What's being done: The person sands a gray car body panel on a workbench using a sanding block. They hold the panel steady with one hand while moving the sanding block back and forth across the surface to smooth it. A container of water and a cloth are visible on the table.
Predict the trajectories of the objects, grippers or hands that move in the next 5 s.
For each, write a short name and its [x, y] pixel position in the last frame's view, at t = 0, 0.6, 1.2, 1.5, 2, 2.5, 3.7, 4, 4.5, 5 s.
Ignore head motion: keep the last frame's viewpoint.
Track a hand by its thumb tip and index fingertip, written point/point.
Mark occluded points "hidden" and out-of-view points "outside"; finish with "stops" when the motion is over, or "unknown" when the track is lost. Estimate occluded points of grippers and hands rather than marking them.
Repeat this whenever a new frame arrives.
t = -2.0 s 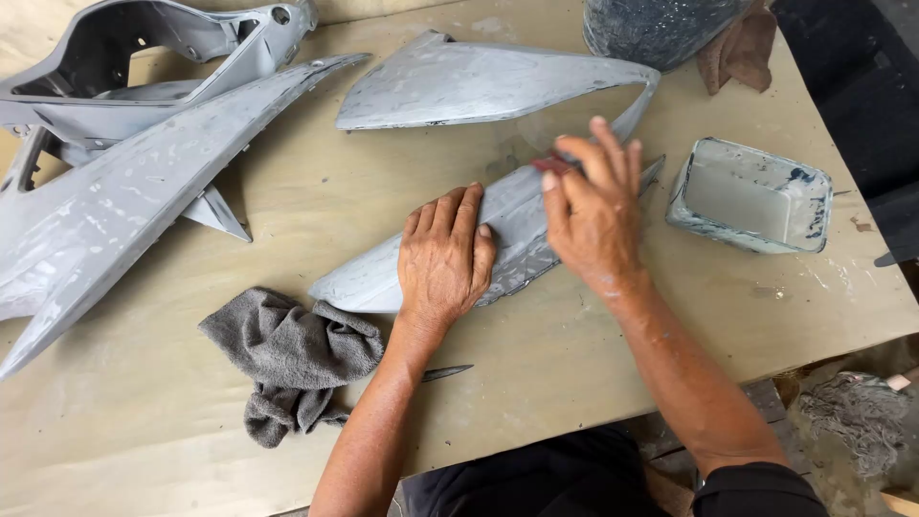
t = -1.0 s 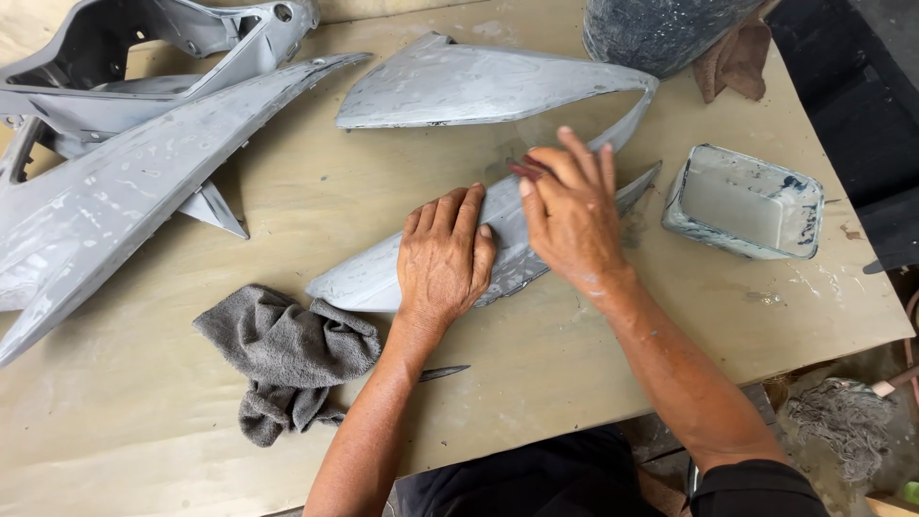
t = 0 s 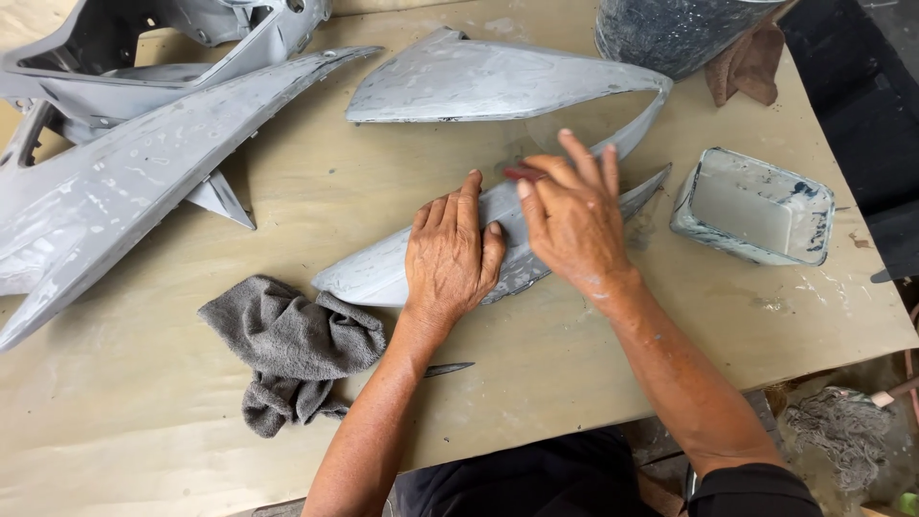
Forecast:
dark red sanding block: [526, 174] [541, 170] [504, 196] [531, 183] [509, 199] [502, 197] [525, 186] [553, 169] [556, 172] [539, 186]
left hand: [492, 227]/[475, 173] [496, 226]/[476, 170] [491, 225]/[475, 171] [491, 226]/[474, 172] [489, 226]/[475, 173] [488, 225]/[474, 172] [484, 217]/[483, 195] [484, 216]/[484, 194] [495, 221]/[501, 180] [505, 217]/[511, 187]
right hand: [525, 185]/[525, 186] [540, 180]/[533, 179] [501, 214]/[500, 204] [528, 193]/[526, 192] [509, 211]/[503, 203] [504, 208]/[501, 200] [522, 197]/[518, 189] [552, 182]/[550, 177] [552, 185]/[549, 180] [540, 197]/[530, 188]

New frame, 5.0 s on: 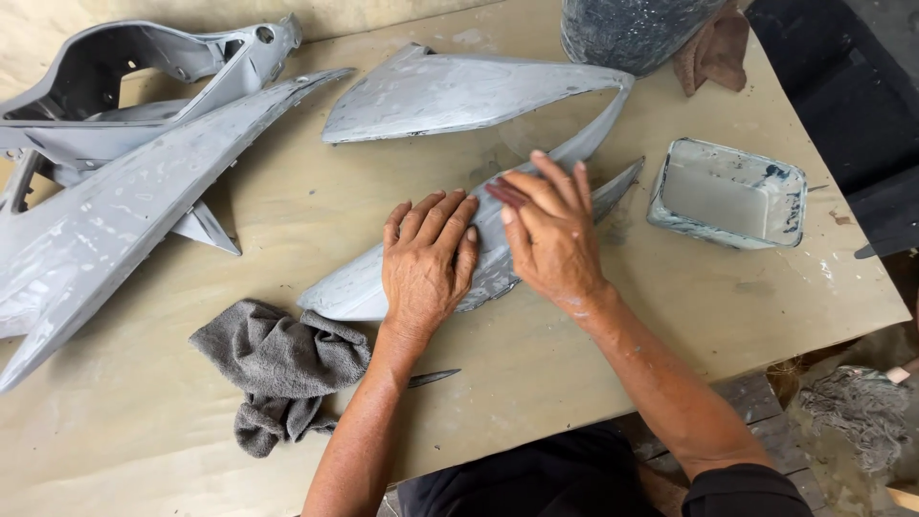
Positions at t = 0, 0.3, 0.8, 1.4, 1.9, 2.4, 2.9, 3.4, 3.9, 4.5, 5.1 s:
dark red sanding block: [507, 194] [560, 184] [724, 189] [729, 193] [736, 188] [716, 166] [536, 178] [515, 203] [514, 200] [507, 204] [539, 173]
left hand: [473, 227]/[477, 197] [471, 233]/[480, 199] [586, 231]/[591, 198] [737, 220]/[717, 234] [741, 213]/[712, 221] [663, 229]/[655, 195] [466, 210]/[450, 185] [461, 215]/[444, 186] [463, 217]/[445, 186] [467, 222]/[446, 190] [470, 223]/[444, 189]
right hand: [508, 204]/[499, 196] [557, 199]/[548, 187] [726, 194]/[728, 220] [735, 222]/[726, 207] [739, 205]/[746, 201] [718, 176]/[715, 176] [528, 210]/[526, 164] [508, 232]/[507, 183] [516, 218]/[506, 188] [502, 224]/[496, 201] [538, 187]/[530, 179]

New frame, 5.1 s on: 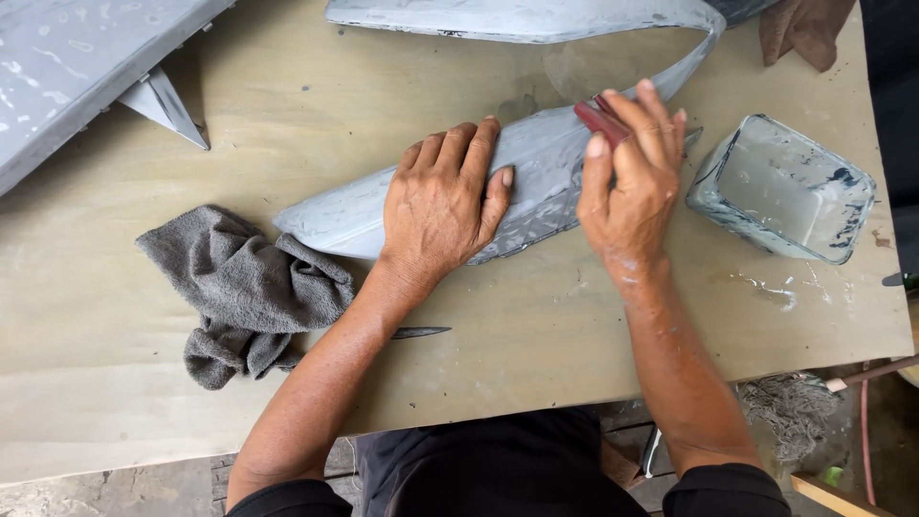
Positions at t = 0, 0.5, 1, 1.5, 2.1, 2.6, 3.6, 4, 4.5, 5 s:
dark red sanding block: [602, 122] [566, 134] [590, 108] [578, 106] [553, 98] [499, 116] [548, 116] [557, 119] [552, 139] [526, 162]
left hand: [509, 166]/[486, 115] [507, 168]/[483, 118] [508, 165]/[482, 116] [509, 165]/[483, 117] [514, 162]/[472, 135] [506, 164]/[470, 135] [490, 168]/[470, 105] [488, 169]/[471, 107] [488, 166]/[479, 112] [484, 161]/[476, 110]
right hand: [596, 140]/[587, 127] [558, 150]/[551, 136] [589, 118]/[578, 122] [573, 115]/[569, 131] [553, 109]/[564, 126] [507, 122]/[513, 137] [549, 131]/[542, 134] [558, 136]/[552, 132] [546, 155]/[541, 137] [521, 177]/[516, 158]

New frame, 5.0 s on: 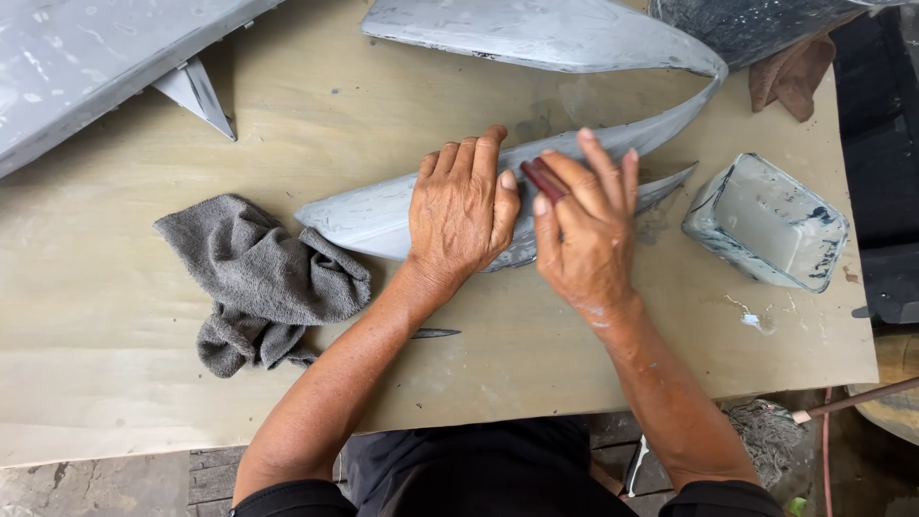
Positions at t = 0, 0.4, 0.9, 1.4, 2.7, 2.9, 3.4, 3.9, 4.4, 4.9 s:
dark red sanding block: [544, 180] [547, 178] [538, 174] [560, 154] [554, 149] [534, 157] [548, 146] [547, 145] [547, 156] [529, 165]
left hand: [507, 175]/[502, 128] [506, 177]/[503, 137] [501, 181]/[500, 150] [502, 183]/[496, 139] [501, 181]/[495, 138] [503, 184]/[497, 138] [499, 184]/[494, 138] [493, 184]/[480, 124] [495, 185]/[487, 126] [495, 185]/[488, 129]
right hand: [540, 192]/[533, 175] [540, 195]/[534, 179] [537, 184]/[530, 172] [558, 169]/[556, 165] [550, 168]/[548, 160] [529, 173]/[527, 161] [546, 165]/[550, 165] [542, 166]/[542, 156] [544, 172]/[543, 172] [523, 180]/[517, 175]

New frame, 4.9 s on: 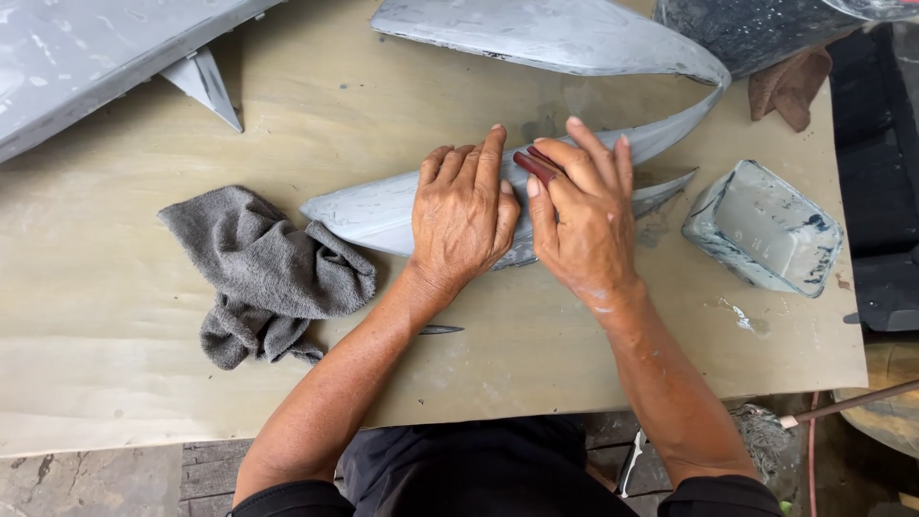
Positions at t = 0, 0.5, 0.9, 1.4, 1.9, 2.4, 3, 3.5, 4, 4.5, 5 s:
dark red sanding block: [538, 164] [549, 161] [540, 161] [567, 148] [560, 159] [553, 174] [596, 165] [579, 180] [566, 192] [541, 212] [567, 214]
gray forked body panel: [523, 197] [523, 195] [522, 195] [523, 192] [526, 193] [531, 193] [543, 195] stops
left hand: [504, 183]/[499, 126] [504, 182]/[501, 128] [503, 183]/[500, 129] [506, 185]/[504, 128] [514, 186]/[519, 141] [519, 183]/[525, 142] [523, 188]/[522, 145] stops
right hand: [532, 179]/[525, 173] [548, 172]/[542, 168] [541, 174]/[536, 169] [566, 165]/[557, 163] [558, 176]/[549, 161] [550, 189]/[545, 171] [589, 186]/[591, 151] [571, 198]/[577, 160] [556, 209]/[568, 167] [539, 226]/[546, 185] [564, 231]/[567, 193]

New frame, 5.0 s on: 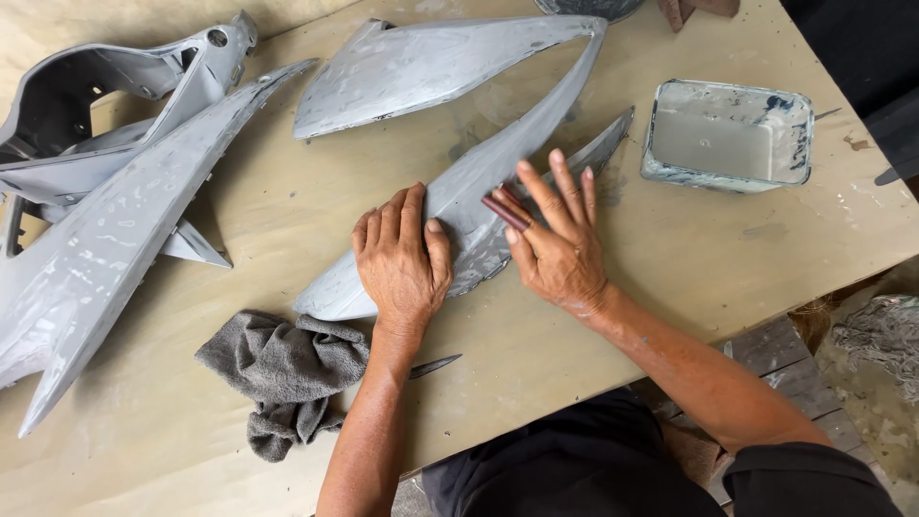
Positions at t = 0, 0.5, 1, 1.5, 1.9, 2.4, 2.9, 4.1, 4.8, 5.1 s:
dark red sanding block: [507, 210] [498, 227] [496, 222] [513, 191] [515, 201] [491, 232] [505, 195] [487, 215] [471, 224] [488, 191]
right hand: [511, 226]/[497, 191] [502, 241]/[483, 209] [499, 235]/[484, 202] [512, 209]/[502, 172] [516, 218]/[504, 183] [496, 246]/[480, 216] [506, 208]/[494, 173] [490, 225]/[476, 191] [471, 240]/[456, 206] [488, 206]/[478, 169]

